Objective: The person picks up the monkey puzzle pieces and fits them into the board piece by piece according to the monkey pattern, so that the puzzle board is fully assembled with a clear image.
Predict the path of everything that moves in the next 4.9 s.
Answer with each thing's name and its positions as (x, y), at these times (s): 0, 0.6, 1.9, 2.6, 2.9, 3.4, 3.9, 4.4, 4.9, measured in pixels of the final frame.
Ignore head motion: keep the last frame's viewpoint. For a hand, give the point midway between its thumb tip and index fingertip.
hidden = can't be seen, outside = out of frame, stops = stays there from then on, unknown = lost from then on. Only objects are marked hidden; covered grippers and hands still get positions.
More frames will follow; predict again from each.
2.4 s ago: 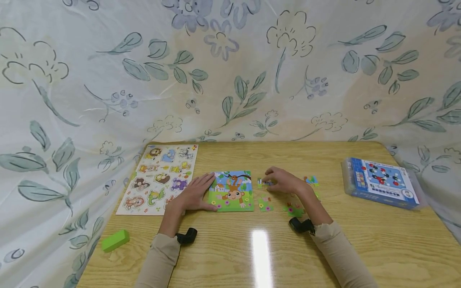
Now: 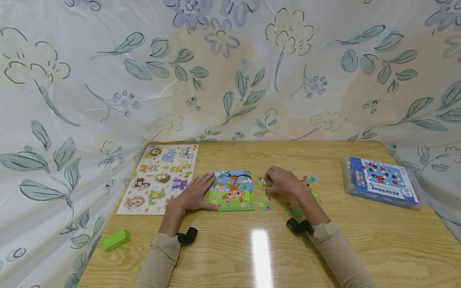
puzzle piece with white fence: (264, 182) (259, 176) (218, 187) stops
right hand: (268, 187) (258, 179) (227, 194) (226, 197) (225, 196) (225, 195) (224, 196) (220, 199) (220, 200)

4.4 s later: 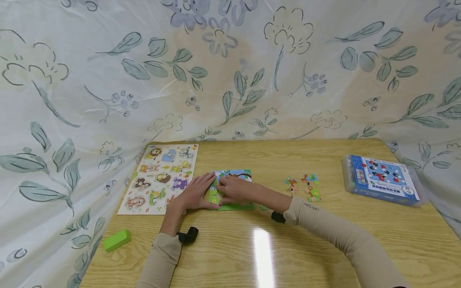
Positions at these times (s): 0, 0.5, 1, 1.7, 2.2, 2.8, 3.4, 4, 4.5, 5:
right hand: (220, 198) (220, 199) (256, 191) (294, 185) (293, 189) stops

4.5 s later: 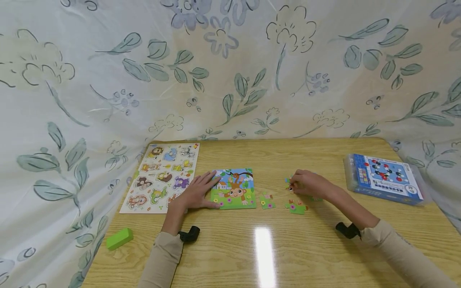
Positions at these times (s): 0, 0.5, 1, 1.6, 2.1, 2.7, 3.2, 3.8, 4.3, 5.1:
puzzle piece with monkey face: (291, 183) (290, 184) (289, 184) (251, 186) (234, 185) (232, 187) stops
right hand: (295, 191) (295, 191) (293, 188) (253, 187) (237, 191) (237, 192) (236, 192) (235, 199) (234, 202) (235, 203)

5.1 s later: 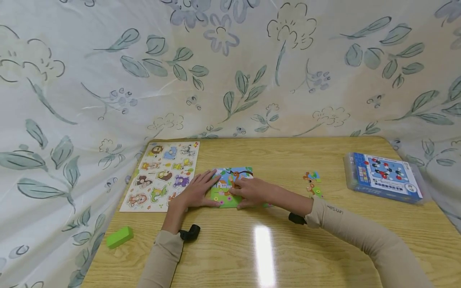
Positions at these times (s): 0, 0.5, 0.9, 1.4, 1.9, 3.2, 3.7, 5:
right hand: (236, 202) (235, 201) (236, 201) (236, 200) (249, 193) (315, 181) stops

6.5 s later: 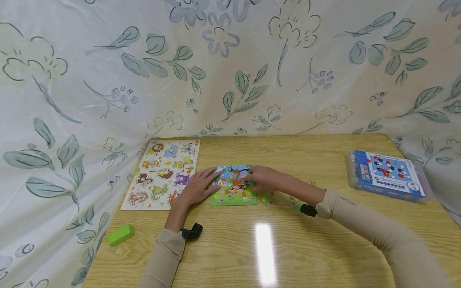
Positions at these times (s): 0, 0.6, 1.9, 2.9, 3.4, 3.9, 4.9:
right hand: (251, 184) (249, 186) (245, 188) (244, 196) (243, 196) (243, 195) (245, 192)

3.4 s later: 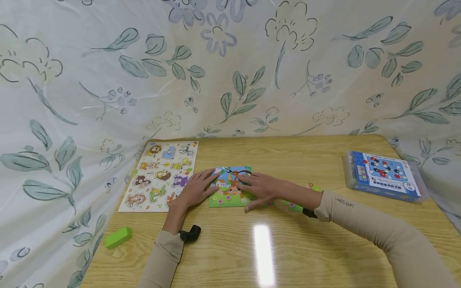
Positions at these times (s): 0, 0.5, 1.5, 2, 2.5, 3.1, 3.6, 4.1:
left hand: (219, 181) (219, 182) (218, 191) (217, 191) unknown
right hand: (242, 197) (241, 196) (244, 193) (266, 194) (270, 201) stops

